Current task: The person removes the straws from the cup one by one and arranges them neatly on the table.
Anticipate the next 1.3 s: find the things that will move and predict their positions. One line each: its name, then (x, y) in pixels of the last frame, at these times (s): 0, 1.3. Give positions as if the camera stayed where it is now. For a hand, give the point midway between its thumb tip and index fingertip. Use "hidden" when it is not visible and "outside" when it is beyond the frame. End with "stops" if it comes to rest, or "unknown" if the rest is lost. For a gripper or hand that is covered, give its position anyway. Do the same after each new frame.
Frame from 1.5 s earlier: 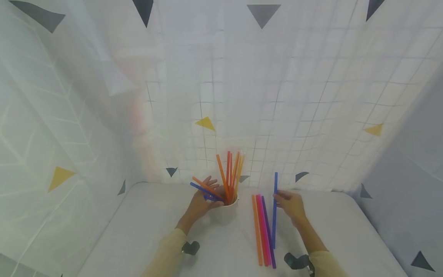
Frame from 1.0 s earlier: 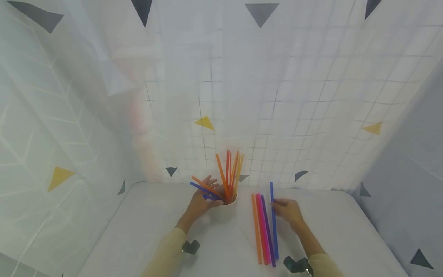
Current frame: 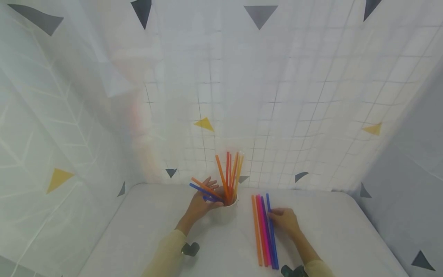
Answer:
right hand: (275, 212) (271, 204)

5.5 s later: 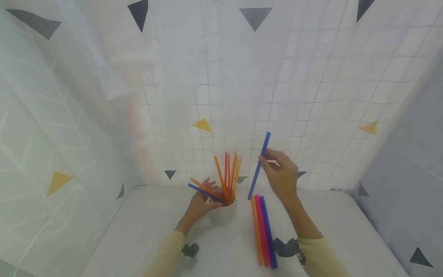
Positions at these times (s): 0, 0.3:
blue straw: (259, 166) (268, 176)
right hand: (266, 155) (277, 159)

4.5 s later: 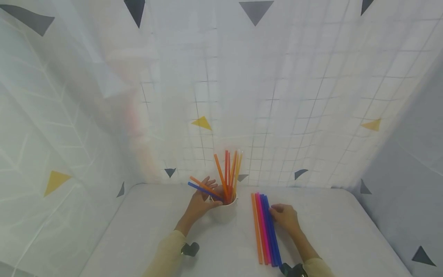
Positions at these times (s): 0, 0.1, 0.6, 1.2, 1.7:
right hand: (276, 208) (276, 208) (269, 192) (247, 182) (229, 185)

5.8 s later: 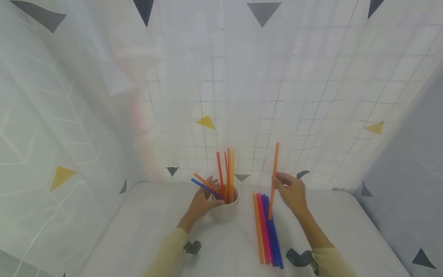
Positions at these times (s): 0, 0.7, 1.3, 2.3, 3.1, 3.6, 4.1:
orange straw: (274, 181) (278, 208) (279, 223) (278, 228) (278, 230) (278, 230) hidden
right hand: (279, 175) (283, 200) (283, 213) (282, 219) (280, 213) (264, 194) (242, 185)

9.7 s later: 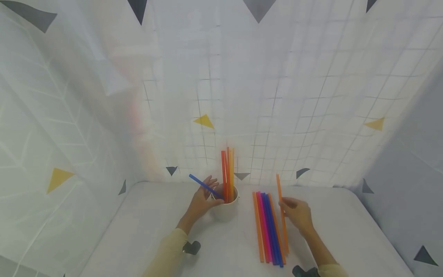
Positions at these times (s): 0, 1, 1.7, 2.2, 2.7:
orange straw: (282, 213) (282, 226) stops
right hand: (286, 200) (284, 213) (283, 214) (284, 209) (274, 196)

